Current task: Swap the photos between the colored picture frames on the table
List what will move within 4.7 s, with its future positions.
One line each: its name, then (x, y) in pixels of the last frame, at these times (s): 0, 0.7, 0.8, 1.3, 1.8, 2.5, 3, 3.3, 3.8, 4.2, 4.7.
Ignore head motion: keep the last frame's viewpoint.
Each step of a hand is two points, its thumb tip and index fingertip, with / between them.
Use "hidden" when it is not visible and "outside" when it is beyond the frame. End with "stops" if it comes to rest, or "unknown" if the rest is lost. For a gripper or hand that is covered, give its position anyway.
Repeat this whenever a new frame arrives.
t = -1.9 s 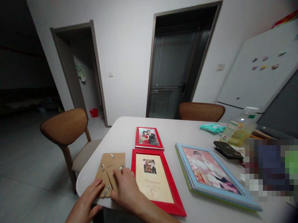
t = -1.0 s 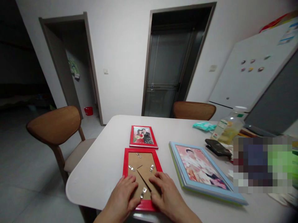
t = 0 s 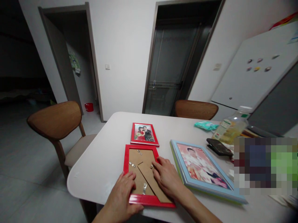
red picture frame with purple wedding photo: (145, 175) (143, 174) (143, 173) (144, 175) (143, 173) (198, 158) (203, 163) stops
red picture frame with red-dress couple photo: (144, 134) (144, 134) (144, 134) (144, 134) (144, 134) (144, 134) (144, 134) (144, 134) (144, 155) (149, 177) (133, 164)
photo of couple in red dress and dark suit: (144, 133) (144, 133) (144, 133) (144, 133) (144, 133) (144, 133) (144, 133) (144, 133) (144, 155) (149, 176) hidden
left hand: (138, 210)/(137, 189) (139, 211)/(137, 194) (139, 211)/(137, 195) (138, 210)/(135, 196) (142, 204)/(138, 191) (190, 174)/(178, 152) (184, 176)/(177, 160) (150, 166)/(147, 155) (149, 192)/(146, 165) (161, 205)/(162, 197) (120, 166)/(114, 154)
right hand: (154, 169)/(151, 166) (135, 167)/(132, 167) (134, 169)/(131, 169) (139, 149)/(140, 151) (156, 146)/(154, 144) (209, 158)/(207, 148) (215, 158)/(212, 151) (150, 148)/(148, 140) (152, 173)/(144, 168) (170, 172)/(166, 165) (142, 166)/(140, 155)

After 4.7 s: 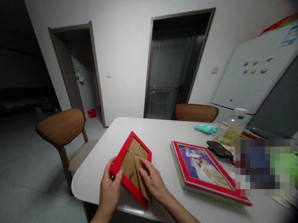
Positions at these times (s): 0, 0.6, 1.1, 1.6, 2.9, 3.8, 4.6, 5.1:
red picture frame with red-dress couple photo: (133, 167) (137, 170) (137, 171) (137, 170) (136, 170) (139, 170) (140, 168) (143, 172)
brown backing board with stand: (134, 166) (134, 166) (132, 167) (135, 167) (133, 167) (106, 166) (98, 169) (98, 169)
photo of couple in red dress and dark suit: hidden hidden hidden hidden hidden (140, 168) (137, 161) (123, 169)
left hand: (120, 167)/(115, 157) (124, 190)/(119, 176) (129, 197)/(127, 187) (131, 199)/(127, 190) (133, 198)/(129, 188) (100, 168)/(101, 164) (143, 178)/(147, 163) (104, 177)/(103, 166)
right hand: (141, 169)/(140, 158) (140, 186)/(135, 172) (130, 174)/(127, 171) (130, 162)/(129, 160) (138, 172)/(138, 164) (154, 170)/(154, 159) (151, 161)/(155, 148) (160, 169)/(158, 160)

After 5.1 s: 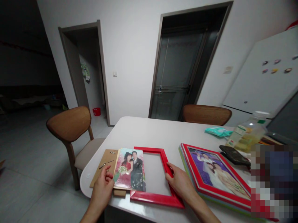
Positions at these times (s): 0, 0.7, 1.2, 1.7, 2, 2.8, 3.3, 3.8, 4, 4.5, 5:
red picture frame with red-dress couple photo: (153, 175) (156, 174) (156, 174) (156, 174) (156, 174) (156, 174) (156, 174) (156, 174) (153, 169) (149, 167) (149, 167)
brown backing board with stand: (106, 167) (106, 167) (106, 167) (106, 167) (106, 167) (108, 172) (154, 170) (151, 167) (151, 168) (148, 168) (148, 167)
photo of couple in red dress and dark suit: (130, 169) (131, 154) (158, 169) (155, 171) (153, 169) (153, 172) hidden hidden hidden hidden hidden
left hand: (113, 177)/(111, 166) (127, 173)/(129, 159) (142, 177)/(136, 163) (142, 188)/(143, 171) (145, 192)/(146, 175) (101, 199)/(102, 181) (150, 194)/(150, 178) (152, 199)/(148, 181) (149, 201)/(147, 190) (145, 200)/(145, 191) (146, 199)/(145, 191)
right hand: (169, 173)/(167, 163) (138, 158)/(142, 146) (165, 163)/(160, 153) (163, 165)/(158, 155) (159, 164)/(158, 157) (114, 193)/(112, 173) (171, 190)/(162, 174) (162, 187)/(156, 176) (161, 177)/(156, 172) (161, 170)/(156, 168) (151, 192)/(147, 191)

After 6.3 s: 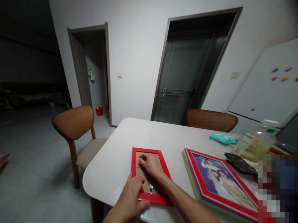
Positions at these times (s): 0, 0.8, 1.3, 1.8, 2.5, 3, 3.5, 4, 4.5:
red picture frame with purple wedding photo: (221, 181) (221, 181) (221, 181) (216, 185) (209, 191) (159, 151) stops
red picture frame with red-dress couple photo: (150, 174) (150, 173) (161, 167) (224, 170) (208, 168) (161, 138) stops
brown backing board with stand: (149, 173) (148, 173) (160, 164) hidden hidden hidden hidden hidden hidden
photo of couple in red dress and dark suit: hidden hidden hidden (220, 168) (207, 167) (161, 137) stops
stacked blue and green picture frames: (220, 211) (220, 211) (220, 211) (214, 203) (208, 194) (160, 154) stops
left hand: (145, 202)/(145, 195) (145, 203)/(146, 194) (154, 194)/(150, 193) (213, 181)/(189, 158) (191, 190)/(181, 165) (149, 151)/(148, 140) (137, 157)/(134, 153) (133, 157)/(133, 154) (129, 155)/(132, 154)
right hand: (141, 160)/(140, 160) (147, 151)/(147, 152) (165, 165)/(156, 165) (236, 168)/(231, 157) (232, 182)/(221, 172) (177, 141)/(176, 139) (180, 159)/(178, 155) stops

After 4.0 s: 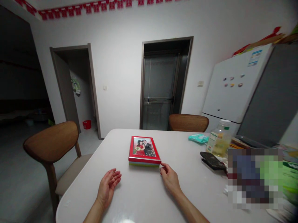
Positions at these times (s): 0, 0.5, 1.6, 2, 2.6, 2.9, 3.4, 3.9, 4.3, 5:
left hand: (115, 173)/(115, 170) (112, 171)/(114, 170) (107, 168)/(114, 168) (114, 175)/(113, 169) (113, 180)/(111, 174) (113, 177)/(109, 179) stops

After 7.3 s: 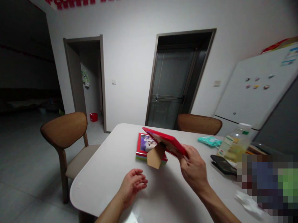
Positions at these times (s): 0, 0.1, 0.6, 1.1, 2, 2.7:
red picture frame with red-dress couple photo: (165, 141) (173, 153) (150, 192) (153, 195) (153, 199) (152, 197)
brown backing board with stand: (161, 150) (171, 154) (150, 188) (152, 191) (152, 195) (151, 194)
left hand: (143, 176)/(141, 171) (151, 177)/(149, 171) (138, 180)/(136, 169) (137, 182)/(134, 167) (138, 194)/(137, 177) (132, 194)/(135, 179)
right hand: (177, 152)/(175, 147) (186, 161)/(185, 154) (180, 196)/(171, 187) (174, 197)/(171, 188) (172, 200)/(168, 189) (164, 188)/(161, 188)

